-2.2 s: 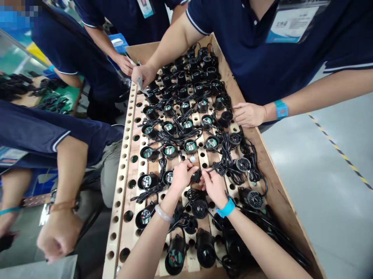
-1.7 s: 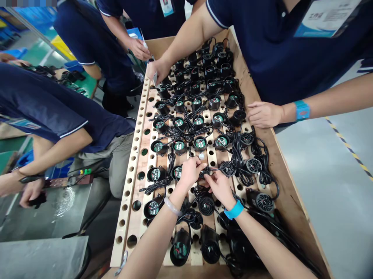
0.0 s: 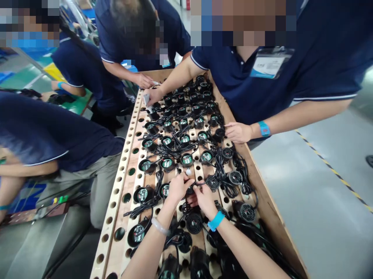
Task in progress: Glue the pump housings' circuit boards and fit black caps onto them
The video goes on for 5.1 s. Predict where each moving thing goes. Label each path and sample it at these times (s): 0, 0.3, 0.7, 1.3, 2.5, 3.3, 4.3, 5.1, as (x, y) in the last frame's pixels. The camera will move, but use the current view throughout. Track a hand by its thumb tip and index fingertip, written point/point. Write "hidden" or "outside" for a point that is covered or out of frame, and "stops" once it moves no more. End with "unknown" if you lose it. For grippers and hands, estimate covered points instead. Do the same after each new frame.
round black vented cap: (190, 188) (191, 188) (194, 188) (197, 187) (201, 191) (198, 190) (191, 184) (191, 188)
left hand: (191, 180)/(188, 182) (193, 179)/(188, 182) (197, 180)/(189, 182) (200, 182)/(191, 182) (198, 182)/(192, 183) (196, 181)/(191, 182) (190, 179)/(186, 182) (191, 180)/(186, 183)
right hand: (192, 185)/(194, 185) (194, 186)/(193, 183) (195, 187)/(194, 183) (197, 187)/(196, 182) (238, 271)/(238, 244) (238, 278)/(234, 246) (229, 138)/(224, 134) (215, 189)/(212, 195)

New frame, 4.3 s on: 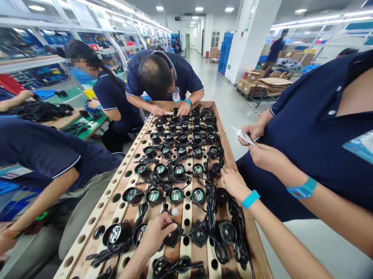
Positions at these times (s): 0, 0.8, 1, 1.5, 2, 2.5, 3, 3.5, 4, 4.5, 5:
small white glue bottle: (174, 212) (174, 212) (174, 212) (174, 212) (174, 209) (173, 205) (165, 211) (141, 244) (127, 267) outside outside
round black vented cap: (172, 234) (172, 238) (171, 239) (168, 244) (169, 239) stops
left hand: (175, 224)/(168, 228) (175, 226)/(169, 230) (175, 227)/(169, 231) (175, 227)/(170, 232) (170, 236)/(173, 229) (173, 217)/(173, 210) (161, 217)/(163, 210) (134, 259)/(138, 245) outside/(128, 264) outside/(78, 276) outside
right hand: (226, 178)/(221, 172) (197, 254)/(192, 261) (186, 275)/(177, 255) (183, 268)/(174, 238) (182, 268)/(173, 239) (182, 260)/(177, 245) (215, 235)/(211, 231) (208, 202)/(215, 191) (227, 278)/(230, 267) outside (164, 278)/outside

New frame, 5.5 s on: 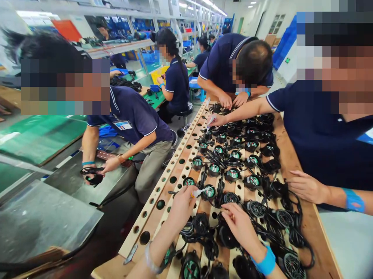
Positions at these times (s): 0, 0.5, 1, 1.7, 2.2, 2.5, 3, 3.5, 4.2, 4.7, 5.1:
small white glue bottle: (198, 192) (201, 188) (204, 187) (205, 188) (206, 189) (205, 189) (205, 188) (204, 189) (205, 189) (203, 188) (196, 186)
left hand: (192, 198)/(198, 192) (191, 190)/(197, 189) (197, 189)/(201, 184) (199, 188)/(201, 185) (199, 188)/(201, 187) (198, 188)/(200, 187) (198, 188)/(200, 187) (198, 190)/(200, 189) (198, 188)/(200, 188) (196, 189)/(199, 188) (190, 190)/(195, 183)
right hand: (224, 212)/(220, 209) (234, 227)/(230, 221) (236, 231)/(232, 223) (237, 232)/(232, 224) (237, 231)/(232, 224) (236, 231)/(231, 224) (237, 232)/(231, 225) (236, 233)/(231, 225) (235, 234)/(230, 225) (233, 227)/(227, 220) (216, 202)/(217, 204)

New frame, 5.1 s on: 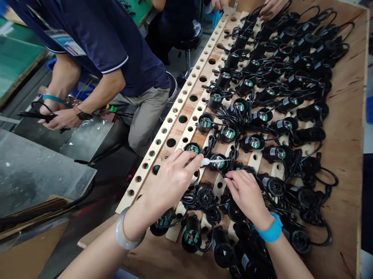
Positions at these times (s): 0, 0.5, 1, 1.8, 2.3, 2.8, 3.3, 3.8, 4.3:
small white glue bottle: (205, 162) (207, 165) (212, 165) (211, 165) (197, 162) (222, 145) stops
left hand: (194, 166)/(202, 156) (196, 168)/(203, 159) (201, 166)/(205, 161) (203, 166)/(204, 161) (190, 161)/(197, 157) (223, 148)/(227, 146) (219, 149)/(224, 150) (220, 196)/(224, 185) (207, 230)/(215, 219)
right hand: (227, 179)/(227, 180) (236, 157)/(236, 158) (237, 157)/(235, 158) (238, 157)/(236, 157) (236, 165)/(234, 163) (233, 181)/(228, 179) (243, 188)/(238, 183) (243, 240)/(236, 236) (220, 227)/(216, 222)

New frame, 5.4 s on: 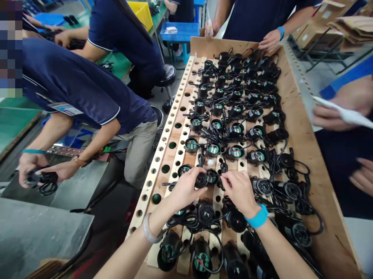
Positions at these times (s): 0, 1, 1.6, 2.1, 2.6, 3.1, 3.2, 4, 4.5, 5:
left hand: (205, 187)/(206, 173) (210, 186)/(207, 179) (211, 182)/(215, 169) (214, 182)/(216, 170) (215, 181)/(217, 173) (212, 181)/(217, 173) (212, 181)/(217, 173) (212, 182)/(216, 174) (209, 183)/(216, 175) (208, 172)/(211, 172)
right hand: (223, 176)/(223, 181) (219, 175)/(223, 184) (220, 178)/(222, 186) (221, 179)/(221, 185) (222, 180)/(222, 186) (223, 179)/(222, 184) (223, 179)/(222, 184) (222, 186)/(214, 179) (216, 177)/(212, 172) (215, 178)/(213, 173)

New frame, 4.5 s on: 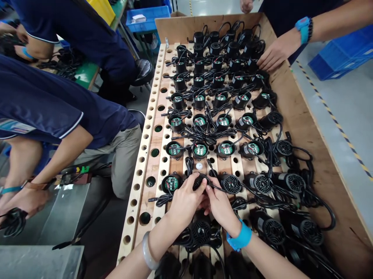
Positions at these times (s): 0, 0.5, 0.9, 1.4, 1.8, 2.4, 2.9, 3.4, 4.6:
left hand: (199, 191)/(206, 181) (197, 180)/(200, 179) (197, 189)/(200, 180) (202, 189)/(199, 180) (202, 187)/(199, 181) (204, 188)/(200, 181) (203, 190)/(200, 180) (203, 189)/(200, 180) (204, 242)/(209, 227)
right hand: (206, 185)/(203, 178) (206, 185)/(203, 179) (205, 186)/(203, 181) (204, 187)/(204, 181) (206, 186)/(203, 178) (219, 212)/(206, 190) (222, 210)/(207, 190) (226, 224)/(213, 205) (217, 262)/(209, 264)

